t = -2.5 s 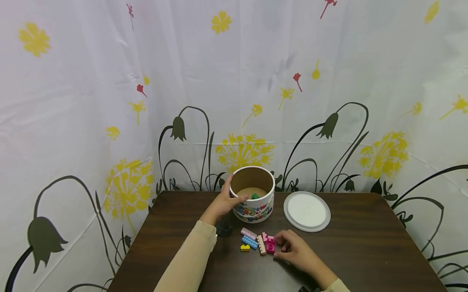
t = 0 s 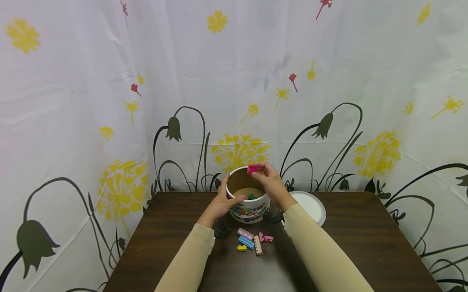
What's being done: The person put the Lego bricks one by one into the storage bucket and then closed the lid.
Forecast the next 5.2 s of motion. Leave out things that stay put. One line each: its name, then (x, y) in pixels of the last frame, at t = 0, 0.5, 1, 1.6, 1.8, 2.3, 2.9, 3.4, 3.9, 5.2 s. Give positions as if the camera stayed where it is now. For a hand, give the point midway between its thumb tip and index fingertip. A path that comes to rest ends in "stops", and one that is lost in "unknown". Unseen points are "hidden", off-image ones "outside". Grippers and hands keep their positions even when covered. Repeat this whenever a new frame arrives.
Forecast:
small pink Lego brick: (269, 238) (269, 238) (269, 238) (269, 238) (269, 238) (269, 238) (269, 238) (269, 239) (269, 240) (280, 227)
right hand: (243, 169) (242, 171) (243, 171) (246, 182) (248, 191) (258, 217) (259, 234) (258, 237) (258, 239) (268, 226)

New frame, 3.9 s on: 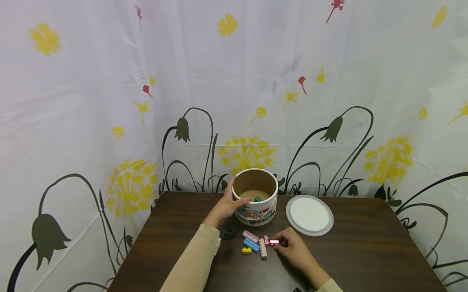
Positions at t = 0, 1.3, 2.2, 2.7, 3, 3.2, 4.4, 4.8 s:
small pink Lego brick: (274, 243) (286, 230) (289, 227) (284, 202) (273, 172) (265, 162) (261, 196) (261, 196)
right hand: (263, 241) (274, 229) (277, 225) (271, 198) (263, 172) (258, 162) (251, 164) (250, 164)

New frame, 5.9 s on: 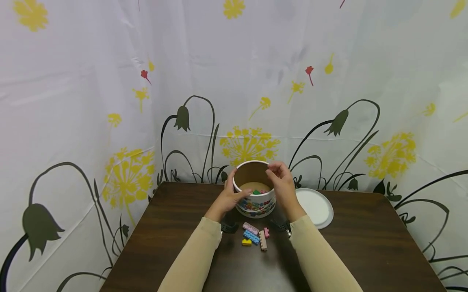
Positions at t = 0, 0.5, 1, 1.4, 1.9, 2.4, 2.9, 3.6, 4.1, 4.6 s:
long beige Lego brick: (263, 240) (263, 240) (263, 240) (263, 240) (263, 240) (264, 239) (268, 236) (272, 221) (270, 165) (259, 160)
right hand: (258, 169) (271, 197) (259, 229) (255, 234) (253, 237) (254, 237) (259, 234) (262, 219) (259, 165) (248, 160)

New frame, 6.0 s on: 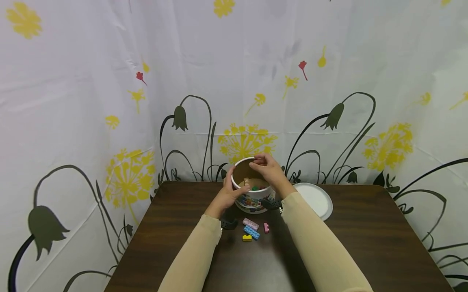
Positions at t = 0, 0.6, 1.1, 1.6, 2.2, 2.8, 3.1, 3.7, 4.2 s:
small pink Lego brick: (266, 227) (266, 227) (266, 227) (266, 227) (266, 227) (266, 227) (266, 227) (266, 225) (273, 215)
right hand: (243, 159) (246, 162) (255, 184) (255, 216) (255, 225) (254, 225) (254, 224) (254, 223) (264, 212)

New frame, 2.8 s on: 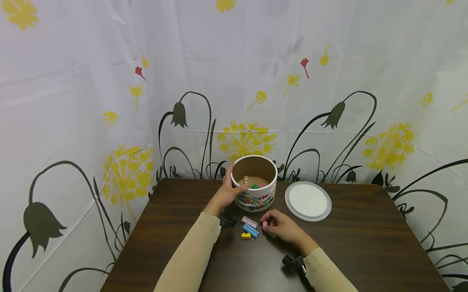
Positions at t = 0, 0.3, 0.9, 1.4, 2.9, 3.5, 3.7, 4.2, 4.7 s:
small pink Lego brick: (265, 225) (265, 225) (265, 224) (272, 214) hidden hidden hidden (261, 186) (261, 186)
right hand: (253, 223) (253, 222) (253, 221) (263, 210) (248, 157) (247, 158) (248, 158) (251, 166) (252, 187)

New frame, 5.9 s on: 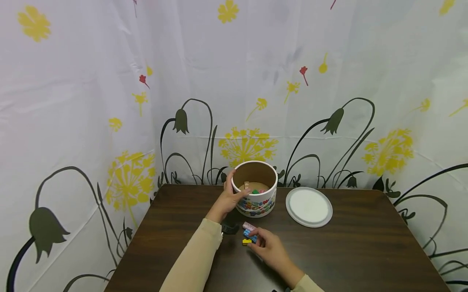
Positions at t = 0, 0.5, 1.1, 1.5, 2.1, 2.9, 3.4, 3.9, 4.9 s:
yellow Lego brick: (246, 242) (246, 243) (247, 246) (248, 243) (250, 237) (260, 166) (256, 161) (255, 162) (246, 185)
right hand: (240, 239) (238, 243) (238, 246) (238, 243) (241, 236) (250, 167) (246, 162) stops

